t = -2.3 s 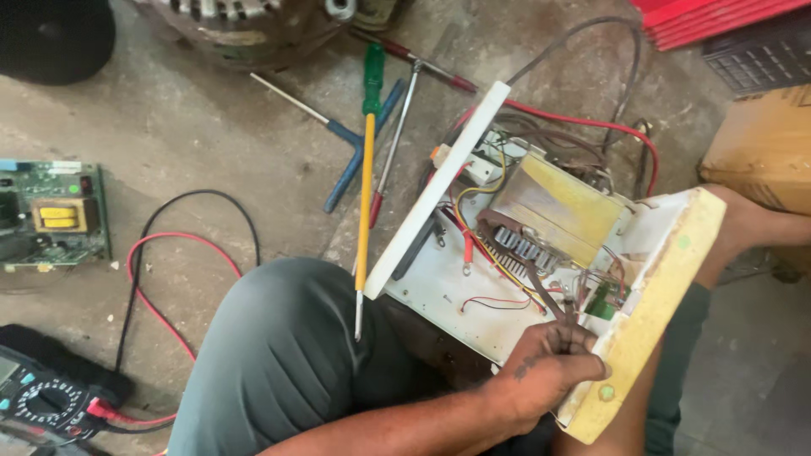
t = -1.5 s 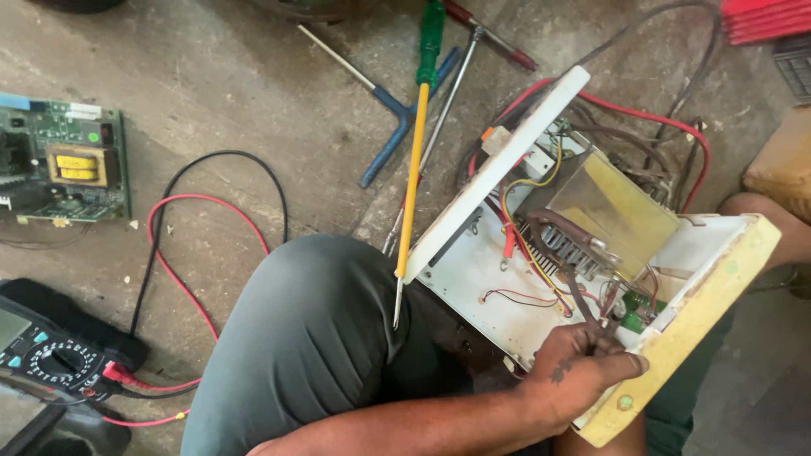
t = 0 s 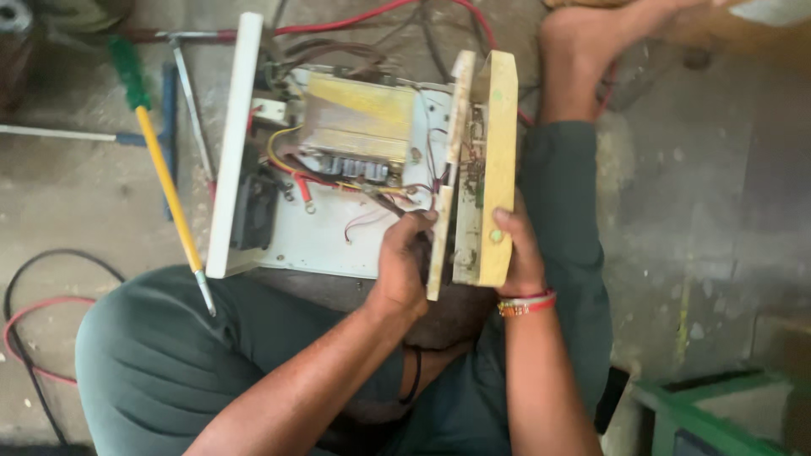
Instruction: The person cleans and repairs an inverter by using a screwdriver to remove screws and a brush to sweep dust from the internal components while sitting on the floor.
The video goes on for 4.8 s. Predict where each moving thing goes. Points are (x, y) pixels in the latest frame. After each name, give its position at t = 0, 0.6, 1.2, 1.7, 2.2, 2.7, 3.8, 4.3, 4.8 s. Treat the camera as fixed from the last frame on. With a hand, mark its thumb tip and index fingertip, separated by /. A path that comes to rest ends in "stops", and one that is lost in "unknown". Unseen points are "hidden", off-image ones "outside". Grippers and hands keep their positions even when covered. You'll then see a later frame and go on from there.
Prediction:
cream plastic inverter front panel: (488, 168) (500, 176) (480, 198) (500, 203) (495, 210) (490, 215) (492, 210) (481, 212) (473, 210)
white inverter chassis with transformer: (340, 171) (349, 178) (360, 194) (361, 213) stops
left hand: (427, 216)/(451, 214) (431, 229)/(439, 232) (440, 247)/(448, 247) (409, 287)/(402, 266) (424, 279)/(422, 262) (406, 254)/(408, 248) (470, 295)/(483, 291) (460, 297)/(463, 289) (462, 299)/(466, 292)
right hand: (500, 211)/(481, 174) (527, 207)/(495, 191) (513, 214)/(487, 201) (516, 221)/(536, 193) (510, 231)/(537, 202) (495, 235)/(524, 196) (514, 233)/(518, 205) (495, 218)/(504, 204) (482, 209)/(484, 204)

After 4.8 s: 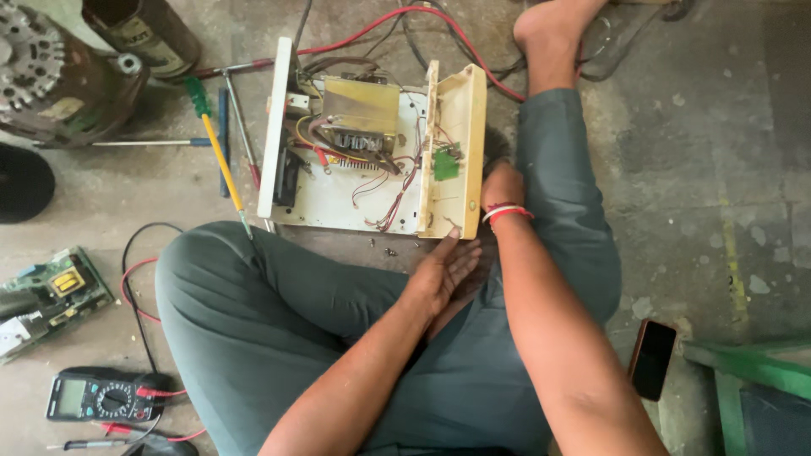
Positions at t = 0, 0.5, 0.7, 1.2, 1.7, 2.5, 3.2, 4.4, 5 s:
cream plastic inverter front panel: (455, 153) (456, 156) (459, 152) (460, 167) (470, 160) (475, 161) stops
dark dusty paintbrush: (498, 155) (502, 141) (534, 125) (538, 166) (561, 197) (574, 206) (571, 206) (571, 214) (566, 241)
left hand: (454, 232)/(466, 235) (447, 243)/(456, 241) (450, 246)/(452, 250) (461, 271)/(458, 237) (457, 248)/(457, 243) (457, 246)/(468, 238) (457, 224)/(477, 210) (300, 26)/outside (484, 282)/(483, 267)
right hand: (489, 174)/(493, 172) (490, 158)/(497, 162) (551, 144)/(553, 137) (576, 156)/(574, 151) (641, 152)/(620, 150) (651, 148)/(622, 145) (652, 143)/(624, 142) (632, 144)/(607, 148) (558, 172)/(547, 170)

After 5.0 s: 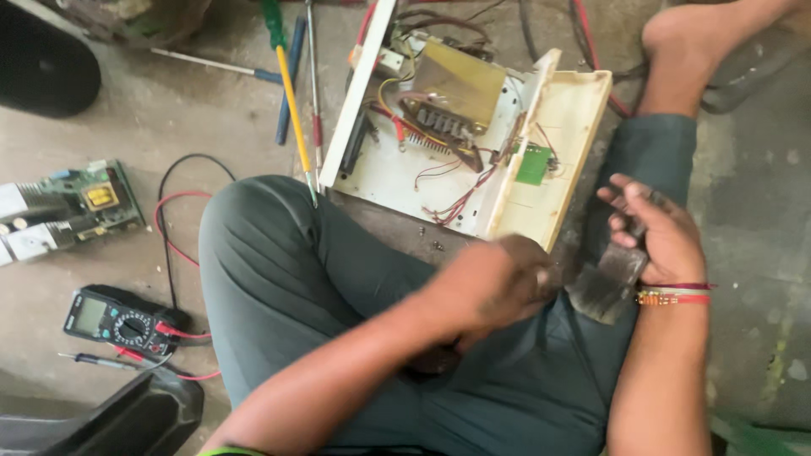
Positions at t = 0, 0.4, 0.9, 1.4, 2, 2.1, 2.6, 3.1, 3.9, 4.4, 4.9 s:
cream plastic inverter front panel: (553, 160) (561, 165) (559, 172) (553, 172) (559, 172) (560, 172) (566, 169) (559, 167) (550, 166) (540, 171) (551, 175)
dark dusty paintbrush: (618, 260) (607, 266) (600, 266) (592, 264) (596, 265) (596, 265) (601, 264) (593, 261) (582, 257) (573, 260) (602, 252)
left hand: (539, 287)/(538, 271) (528, 303)/(531, 254) (526, 294)/(535, 266) (529, 285)/(539, 253) (526, 288)/(534, 242) (526, 286)/(533, 240) (532, 292)/(533, 258) (440, 287)/(437, 251) (521, 295)/(526, 249) (539, 297)/(539, 246) (287, 103)/(221, 43)
right hand: (633, 188)/(618, 182) (587, 204)/(583, 194) (579, 204)/(577, 197) (575, 200)/(572, 193) (577, 203)/(578, 189) (577, 203)/(578, 189) (581, 204)/(587, 189) (446, 179)/(463, 164) (565, 199)/(577, 184) (561, 200)/(567, 189) (626, 189)/(626, 177)

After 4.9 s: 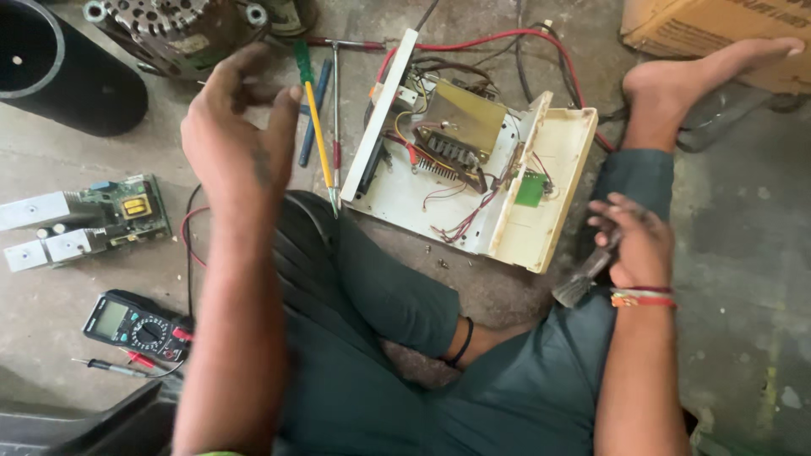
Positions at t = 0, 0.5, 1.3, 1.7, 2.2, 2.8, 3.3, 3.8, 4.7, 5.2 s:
cream plastic inverter front panel: (546, 189) (551, 186) (563, 185) (557, 182) (552, 184) (538, 177) stops
dark dusty paintbrush: (593, 263) (589, 235) (558, 184) (547, 191) (572, 129) (529, 208) (522, 215) (520, 216) (550, 189) (535, 182)
left hand: (309, 105)/(253, 47) (532, 259)/(545, 276) (517, 248)/(521, 248) (510, 246)/(519, 247) (506, 246)/(521, 250) (500, 252)/(510, 255) (503, 251)/(513, 250) (503, 251)/(511, 252) (499, 250)/(508, 252) (498, 249)/(505, 256)
right hand: (616, 204)/(616, 194) (584, 207)/(587, 200) (549, 179)/(568, 165) (544, 198)/(550, 185) (565, 146)/(565, 127) (523, 216)/(526, 202) (512, 219)/(517, 204) (513, 216)/(521, 204) (542, 193)/(552, 183) (525, 189)/(531, 177)

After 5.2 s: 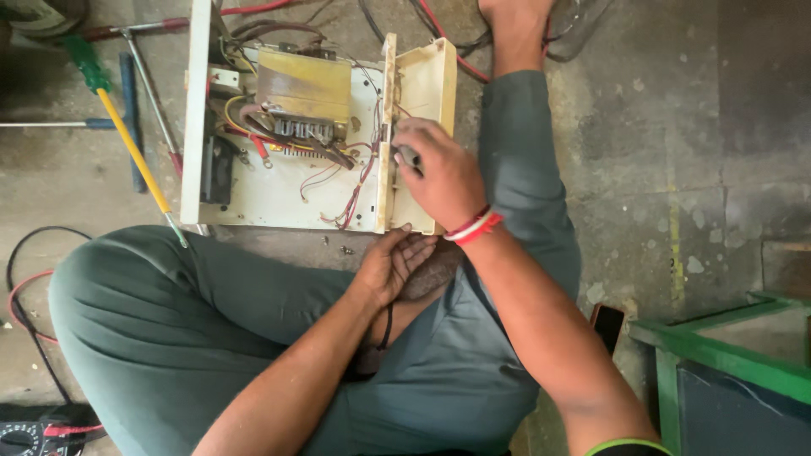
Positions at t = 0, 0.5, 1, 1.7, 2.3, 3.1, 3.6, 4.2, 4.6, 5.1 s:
dark dusty paintbrush: (407, 155) (402, 171) (407, 162) (407, 146) (411, 147) (430, 127) (423, 49) (417, 43) (430, 104) (392, 164)
left hand: (406, 228)/(416, 232) (407, 226)/(417, 230) (409, 227)/(416, 228) (408, 227)/(416, 227) (407, 226)/(418, 224) (405, 227)/(418, 225) (403, 219)/(415, 222) (406, 210)/(417, 209) (417, 217)/(422, 217) (417, 231)/(426, 232)
right hand: (399, 166)/(401, 151) (395, 173)/(406, 154) (397, 161)/(407, 151) (400, 150)/(414, 137) (400, 149)/(410, 136) (428, 129)/(431, 120) (418, 57)/(429, 45) (412, 36)/(421, 29) (433, 106)/(431, 100) (406, 193)/(386, 181)

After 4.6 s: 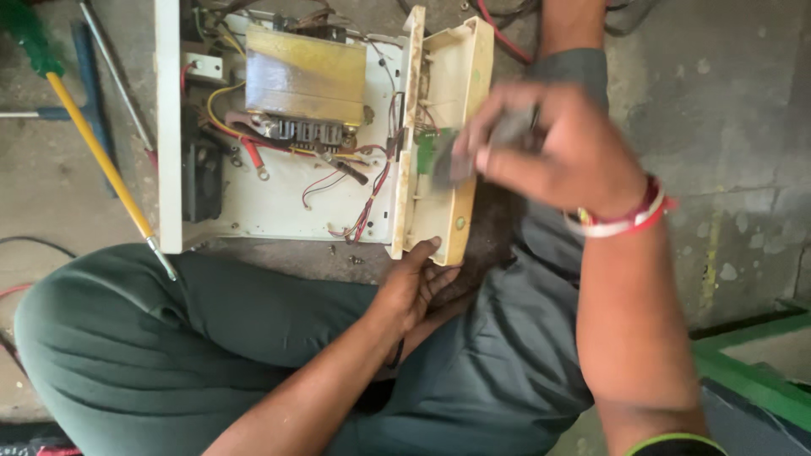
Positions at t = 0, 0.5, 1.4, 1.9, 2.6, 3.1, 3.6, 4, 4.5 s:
cream plastic inverter front panel: (450, 146) (443, 152) (441, 161) (449, 162) (458, 171) stops
dark dusty paintbrush: (482, 144) (417, 195) (458, 75) (440, 86) (445, 66) (436, 86) (444, 70) (437, 52) (433, 66)
left hand: (436, 241)/(440, 237) (433, 252)/(442, 251) stops
right hand: (485, 148)/(483, 139) (432, 229)/(409, 215) (450, 69)/(468, 55) (425, 104)/(434, 81) (440, 82)/(446, 61) (438, 91)/(436, 63) (438, 78)/(437, 51) (430, 60)/(433, 29) (452, 63)/(433, 41)

